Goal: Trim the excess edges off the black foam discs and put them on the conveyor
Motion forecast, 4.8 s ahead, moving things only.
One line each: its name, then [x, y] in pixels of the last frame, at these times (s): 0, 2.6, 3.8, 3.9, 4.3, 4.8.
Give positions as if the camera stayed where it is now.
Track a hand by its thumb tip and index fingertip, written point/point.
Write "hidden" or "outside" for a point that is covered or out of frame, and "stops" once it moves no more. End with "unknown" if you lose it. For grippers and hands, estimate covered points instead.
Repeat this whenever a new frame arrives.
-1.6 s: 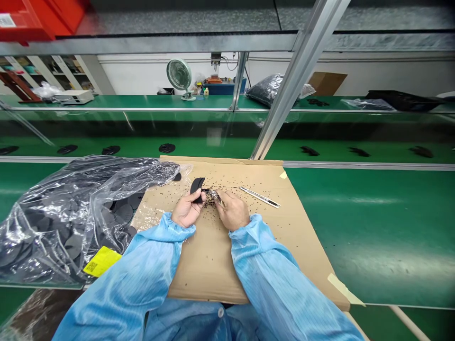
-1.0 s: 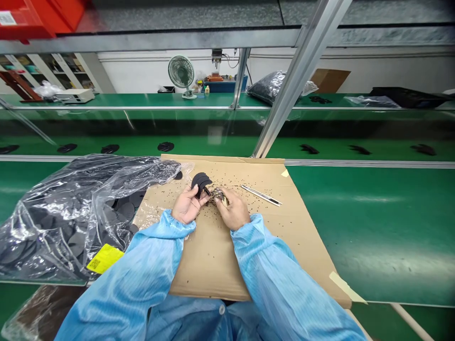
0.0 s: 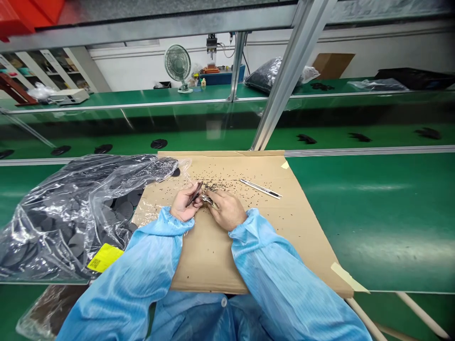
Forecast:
small metal cutters: [207, 199] [174, 166] [228, 187] [228, 187] [230, 186] [221, 193]
curved black plastic part: [195, 193] hidden [207, 187] [209, 189] [212, 190] [205, 189]
black foam disc: hidden [175, 174] [201, 187] [202, 188] stops
left hand: [200, 184]/[201, 182] [186, 173]/[193, 173] [210, 189]/[209, 181] [211, 190]/[210, 183] [213, 193]/[212, 185] [206, 188]/[207, 187]
right hand: [209, 203]/[204, 195] [162, 181]/[166, 175] [211, 190]/[217, 187] [210, 191]/[217, 187] [211, 191]/[220, 189] [212, 192]/[209, 190]

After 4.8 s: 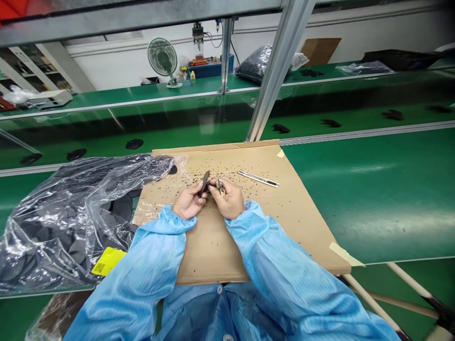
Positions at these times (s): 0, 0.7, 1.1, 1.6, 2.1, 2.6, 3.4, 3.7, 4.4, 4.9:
curved black plastic part: [205, 183] [202, 177] [181, 132] [174, 136] stops
black foam disc: hidden hidden hidden hidden hidden [176, 166] [197, 175] [205, 182] [202, 188] [201, 190]
left hand: [205, 183]/[206, 182] [203, 178]/[201, 174] [187, 141]/[183, 129] [176, 179]/[175, 174] [174, 172]/[170, 163] [176, 170]/[173, 168] [196, 178]/[194, 175] [203, 187]/[200, 183] [207, 190]/[206, 185] [207, 193]/[207, 188]
right hand: [211, 186]/[208, 184] [216, 181]/[213, 179] [216, 181]/[213, 180] [216, 180]/[214, 179] [216, 181]/[214, 179] [216, 180]/[214, 179] [217, 180]/[214, 179] [215, 181]/[213, 176] [209, 187]/[209, 185] [208, 189]/[206, 186]

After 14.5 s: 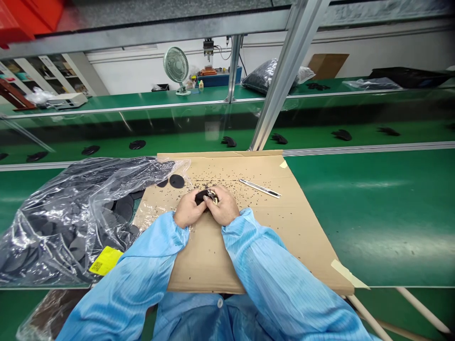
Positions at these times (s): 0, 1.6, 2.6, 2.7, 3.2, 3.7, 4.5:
small metal cutters: [213, 195] [228, 184] [219, 139] [215, 153] [217, 183] [211, 186] [208, 189]
black foam disc: [200, 197] [204, 197] [184, 184] [182, 183] [183, 185] [173, 180] [175, 181]
curved black plastic part: [228, 142] [228, 142] [201, 141] [191, 155] [195, 190] [185, 184] [187, 187]
right hand: [207, 197]/[205, 194] [219, 179]/[218, 182] [212, 143]/[214, 143] [206, 155]/[209, 155] [212, 184]/[210, 179] [207, 189]/[206, 178] [211, 193]/[204, 187]

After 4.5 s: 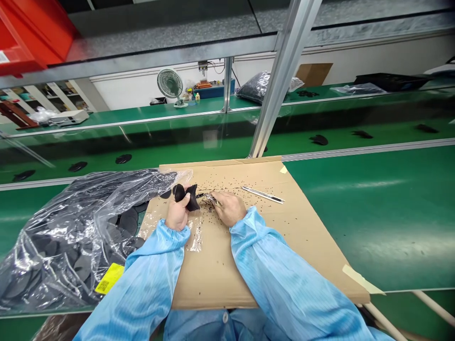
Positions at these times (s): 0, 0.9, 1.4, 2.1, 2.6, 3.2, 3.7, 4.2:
small metal cutters: [211, 199] [219, 198] [210, 209] [205, 211] [205, 212] [220, 196] [236, 190] [239, 189]
black foam disc: [179, 192] [184, 195] [184, 194] [184, 193] [185, 194] [188, 196] [184, 192] [194, 193]
curved black plastic part: [192, 198] [204, 203] [198, 198] [192, 207] [195, 208] [202, 206] [216, 195] [220, 192]
left hand: [192, 193]/[188, 187] [200, 197]/[194, 188] [196, 193]/[196, 193] [196, 196]/[197, 190] [199, 198]/[196, 190] [202, 197]/[197, 191] [198, 193]/[196, 191] [200, 194]/[193, 191]
right hand: [215, 203]/[208, 197] [210, 201]/[213, 203] [202, 209]/[204, 209] [205, 213]/[201, 210] [211, 215]/[207, 212] [209, 200]/[208, 197] [224, 190]/[224, 187] [228, 188]/[228, 185]

